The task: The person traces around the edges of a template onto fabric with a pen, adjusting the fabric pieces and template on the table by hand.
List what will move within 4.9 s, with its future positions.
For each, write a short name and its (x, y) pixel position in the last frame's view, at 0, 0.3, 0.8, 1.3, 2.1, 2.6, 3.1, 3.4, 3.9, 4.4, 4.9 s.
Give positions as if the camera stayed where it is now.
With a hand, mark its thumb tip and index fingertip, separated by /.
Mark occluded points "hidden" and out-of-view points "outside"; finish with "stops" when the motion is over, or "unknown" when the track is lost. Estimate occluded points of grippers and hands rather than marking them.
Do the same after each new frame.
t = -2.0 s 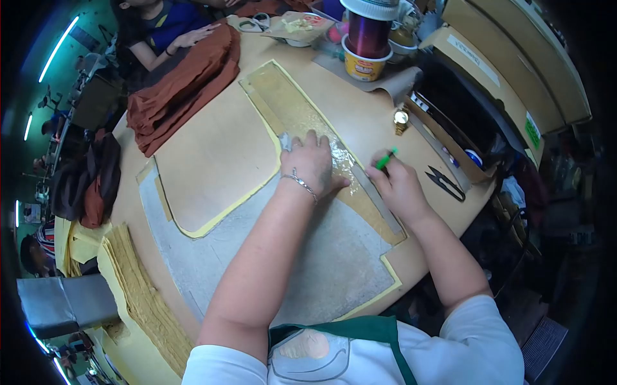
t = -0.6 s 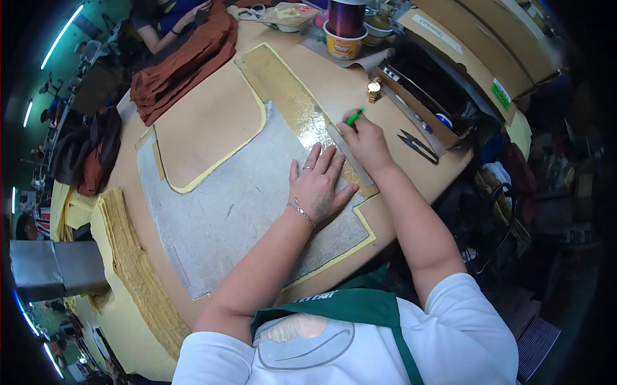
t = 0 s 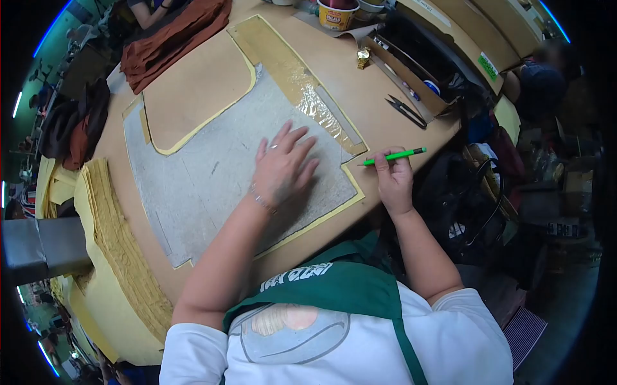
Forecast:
green pen: (395, 156) (373, 158) (379, 181) (379, 147) (406, 136) (378, 151) (355, 106) (381, 125) (379, 117) (370, 112) (367, 111)
grey U-shaped cardboard template: (227, 168) (227, 168) (227, 168) (227, 168) (227, 168) (227, 168) (228, 177) (249, 180) (255, 177) (270, 177) (278, 168)
yellow U-shaped fabric piece: (207, 122) (207, 122) (207, 122) (207, 122) (207, 122) (207, 122) (207, 122) (207, 122) (218, 124) (161, 214) (169, 211)
left hand: (315, 166)/(312, 139) (320, 190)/(323, 162) (333, 186)/(329, 156) (334, 187)/(335, 156) (331, 187)/(329, 153) (159, 241)/(150, 228) (151, 229)/(152, 227) (161, 234)/(160, 227) (161, 231)/(155, 236) (164, 235)/(159, 235) (158, 228)/(159, 230)
right hand: (375, 158)/(379, 154) (353, 161)/(357, 158) (355, 178)/(359, 177) (359, 153)/(362, 151) (385, 140)/(387, 137) (360, 155)/(354, 147) (338, 119)/(350, 121) (371, 137)/(380, 127) (363, 131)/(378, 119) (362, 126)/(377, 113) (360, 122)/(374, 111)

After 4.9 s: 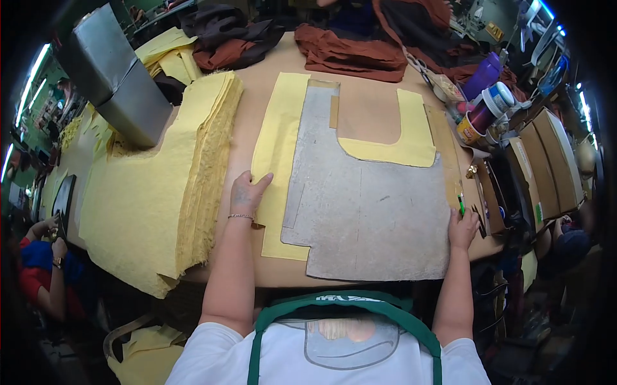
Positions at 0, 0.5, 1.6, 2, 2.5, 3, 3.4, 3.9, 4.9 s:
yellow U-shaped fabric piece: (276, 173) (276, 159) (122, 360) (132, 359) stops
yellow U-shaped fabric piece: (135, 197) (135, 197) (135, 197) (135, 197) (124, 205) (125, 184) (121, 181) (123, 180) (120, 186)
left hand: (270, 177)/(262, 180) (275, 160)/(277, 156) outside (97, 339)/(89, 336) (182, 191)/(176, 199) (173, 191)/(164, 196) (172, 189)/(168, 191) (169, 189)/(160, 200) (82, 185)/(85, 182)

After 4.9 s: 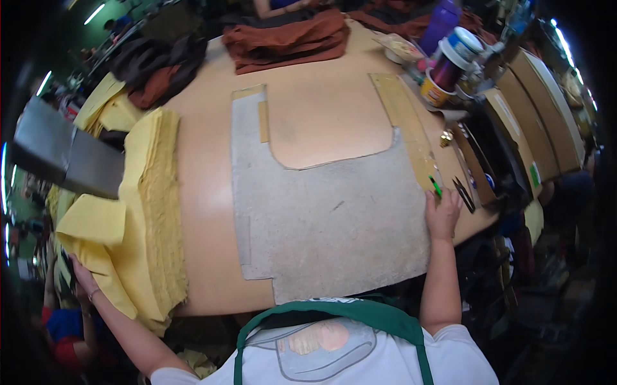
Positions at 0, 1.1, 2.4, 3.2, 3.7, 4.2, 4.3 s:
green pen: (436, 188) (423, 190) (396, 103) (422, 118) (436, 168) (442, 158) (451, 157)
grey U-shaped cardboard template: (336, 216) (252, 138) (252, 138) (252, 138) (414, 162) (418, 169) (426, 164)
yellow U-shaped fabric piece: (106, 241) (327, 201) (306, 214) (310, 214) (310, 209) (306, 208) (305, 203)
left hand: (72, 257)/(75, 252) (242, 217)/(214, 201) (200, 126)/(194, 114) (209, 141)/(185, 129) (219, 224)/(200, 205) (255, 246)/(229, 215) unknown
right hand: (430, 193)/(441, 192) (417, 195)/(427, 187) (381, 110)/(399, 111) (414, 124)/(421, 113) (425, 176)/(438, 171) (429, 166)/(431, 165) (435, 165)/(434, 157)

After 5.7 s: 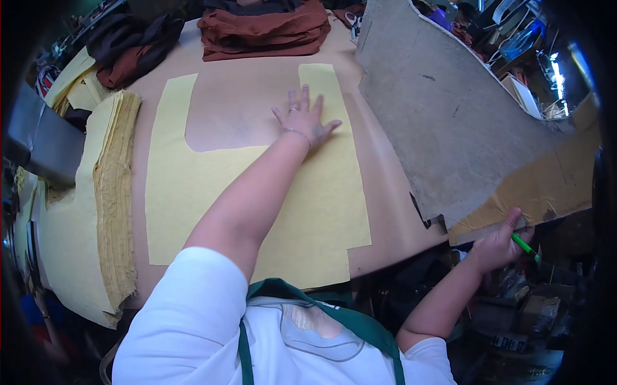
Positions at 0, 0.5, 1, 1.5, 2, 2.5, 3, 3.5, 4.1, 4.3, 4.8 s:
green pen: (523, 245) (559, 251) (496, 209) (361, 169) (359, 169) (373, 156) stops
grey U-shaped cardboard template: (453, 120) (240, 232) (281, 203) (249, 199) (250, 199) (254, 190) (253, 183) stops
left hand: (337, 120)/(321, 96) (334, 205)/(324, 165) (149, 154)/(161, 135) (159, 186)/(154, 172) (160, 188)/(142, 172) (168, 181)/(154, 173) (167, 175)/(152, 173) (165, 179)/(154, 180) (166, 187)/(159, 174) (166, 190)/(159, 174) (169, 191)/(159, 173)
right hand: (519, 210)/(524, 207) (551, 223)/(556, 218) (472, 202)/(475, 185) (352, 172)/(364, 167) (353, 174)/(367, 164) (358, 170)/(371, 167) (352, 170)/(367, 167) (359, 165)/(373, 164) (363, 172)/(371, 165) stops

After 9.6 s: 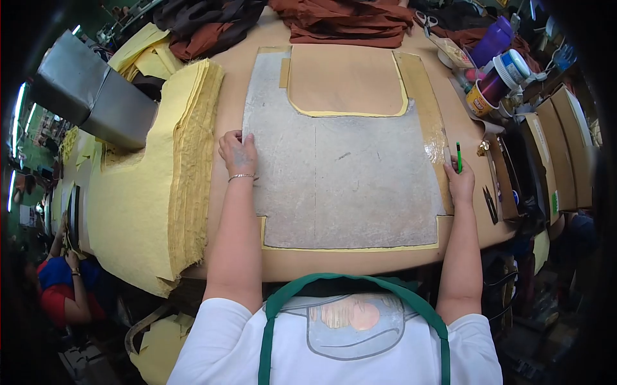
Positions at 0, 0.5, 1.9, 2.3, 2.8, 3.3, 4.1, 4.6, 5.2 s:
green pen: (459, 158) (458, 157) (459, 160) (458, 158) (460, 158) (454, 178) (459, 184) (458, 189) (452, 187)
grey U-shaped cardboard template: (342, 167) (343, 168) (341, 169) (340, 169) (341, 171) (346, 171) (348, 171) (349, 171) (356, 175)
left hand: (250, 137)/(238, 134) (251, 143)/(241, 134) (239, 148)/(226, 141) (247, 179)/(237, 168) (245, 176)/(236, 170) (255, 183)/(236, 173) (252, 182)/(236, 172) stops
right hand: (445, 164)/(451, 159) (445, 165)/(453, 159) (444, 168)/(452, 166) (445, 165)/(453, 167) (446, 164)/(455, 166) (446, 190)/(455, 185) (444, 196)/(454, 189) stops

